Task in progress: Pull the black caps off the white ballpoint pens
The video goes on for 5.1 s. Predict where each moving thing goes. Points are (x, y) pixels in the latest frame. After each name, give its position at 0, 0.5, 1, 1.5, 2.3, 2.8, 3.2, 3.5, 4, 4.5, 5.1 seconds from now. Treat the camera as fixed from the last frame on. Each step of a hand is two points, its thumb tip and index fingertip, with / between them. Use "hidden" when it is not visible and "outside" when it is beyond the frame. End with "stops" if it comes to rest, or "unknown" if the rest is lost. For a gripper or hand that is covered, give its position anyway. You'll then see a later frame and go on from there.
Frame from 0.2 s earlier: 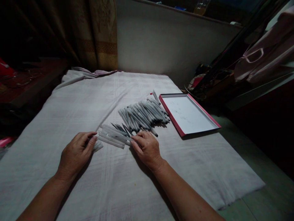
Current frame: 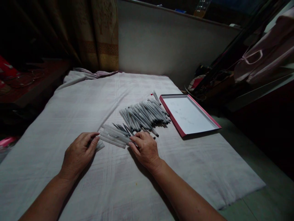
white pen barrel: hidden hidden (124, 126) (121, 140) (122, 141) (122, 142) (122, 142) (122, 142) stops
left hand: (98, 137)/(99, 135) (98, 138)/(100, 135) (99, 139)/(99, 131) (107, 147)/(108, 143) (108, 148)/(109, 146) (108, 149)/(108, 151) (108, 149)/(108, 151) (109, 149)/(109, 150) (109, 149)/(109, 150) (110, 149)/(109, 149) (109, 150)/(108, 154)
right hand: (130, 142)/(129, 140) (131, 129)/(133, 130) (136, 127)/(134, 129) (136, 136)/(136, 138) (137, 136)/(137, 138) (137, 136)/(136, 135) (137, 137)/(136, 134) (137, 136)/(137, 137) (136, 137)/(136, 135) (136, 139)/(136, 136) (138, 138)/(137, 137)

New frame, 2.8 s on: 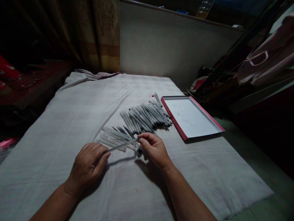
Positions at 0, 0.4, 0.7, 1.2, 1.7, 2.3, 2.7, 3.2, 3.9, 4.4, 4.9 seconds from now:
white pen barrel: (122, 145) (122, 145) (123, 145) (122, 146) (122, 147) (122, 148) (122, 146) (119, 144) (122, 144) (103, 132) (110, 138)
thin black ink refill: hidden hidden hidden hidden hidden hidden hidden hidden hidden (138, 128) (128, 133)
left hand: (108, 153)/(108, 155) (108, 153)/(108, 155) (109, 153)/(108, 154) (109, 153)/(109, 153) (110, 153)/(109, 153) (109, 154)/(108, 158) (111, 154)/(110, 148) (106, 151)/(106, 148) (106, 151)/(106, 148) (90, 140)/(88, 138) (101, 146)/(99, 142)
right hand: (138, 140)/(137, 138) (137, 140)/(137, 137) (138, 140)/(138, 141) (137, 141)/(136, 139) (136, 142)/(136, 139) (139, 142)/(138, 140) (140, 139)/(139, 138) (141, 137)/(139, 137) (140, 137)/(140, 142) (154, 127)/(154, 129) (139, 138)/(138, 140)

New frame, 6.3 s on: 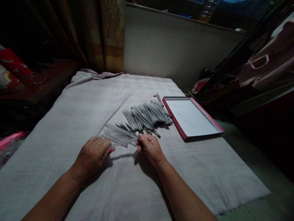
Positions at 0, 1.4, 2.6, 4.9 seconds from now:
white pen barrel: (124, 142) (114, 138) hidden hidden
right hand: (138, 133)/(136, 145) (123, 144)/(128, 145) (159, 126)/(155, 125) (160, 125)/(157, 123)

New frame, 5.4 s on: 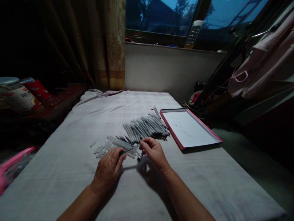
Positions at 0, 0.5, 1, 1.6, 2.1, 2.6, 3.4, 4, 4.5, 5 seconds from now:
white pen barrel: (129, 150) (129, 151) (129, 153) (130, 152) (130, 153) (130, 153) (129, 152) (118, 144) (129, 151) (131, 152)
left hand: (124, 155)/(125, 152) (124, 156)/(123, 157) (124, 157)/(123, 157) (124, 157)/(123, 158) (122, 158)/(122, 161) (122, 157)/(120, 160) (123, 157)/(121, 158) (111, 149)/(110, 146) (120, 156)/(121, 152) (118, 156)/(118, 154)
right hand: (139, 142)/(141, 144) (140, 146)/(139, 145) (141, 147)/(139, 148) (142, 148)/(140, 146) (143, 149)/(141, 147) (144, 147)/(142, 145) (142, 148)/(139, 147) (148, 142)/(148, 142) (140, 148)/(141, 155) (142, 143)/(145, 157)

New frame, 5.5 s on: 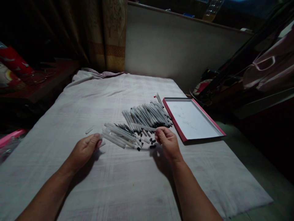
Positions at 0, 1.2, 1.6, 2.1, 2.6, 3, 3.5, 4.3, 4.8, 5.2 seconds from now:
white pen barrel: hidden (139, 126) (137, 123) (125, 137) (125, 139) stops
left hand: (102, 136)/(100, 149) (104, 136)/(106, 130) (106, 137)/(108, 130) (112, 142)/(113, 134) (114, 145)/(113, 143) stops
right hand: (152, 130)/(151, 135) (147, 132)/(148, 130) (150, 129)/(148, 129) (140, 135)/(141, 140) (141, 136)/(140, 136) (141, 135)/(142, 137) stops

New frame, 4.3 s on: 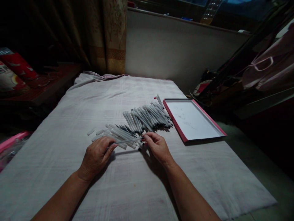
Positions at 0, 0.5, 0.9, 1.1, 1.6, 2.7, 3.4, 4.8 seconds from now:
white pen barrel: (127, 141) (127, 142) (127, 142) (127, 141) (125, 138) (113, 130) (122, 136) hidden
thin black ink refill: hidden hidden hidden hidden hidden (144, 127) (135, 133) (133, 131)
left hand: (116, 145)/(115, 144) (116, 146)/(115, 144) (116, 145)/(115, 144) (115, 145)/(114, 145) (113, 143)/(112, 142) (101, 136)/(100, 133) (112, 143)/(114, 137) (96, 131)/(96, 130)
right hand: (143, 137)/(142, 137) (142, 138)/(142, 138) (142, 138)/(142, 138) (145, 139)/(144, 137) (148, 138)/(146, 138) (158, 128)/(158, 130) (145, 135)/(142, 139) (143, 135)/(139, 134)

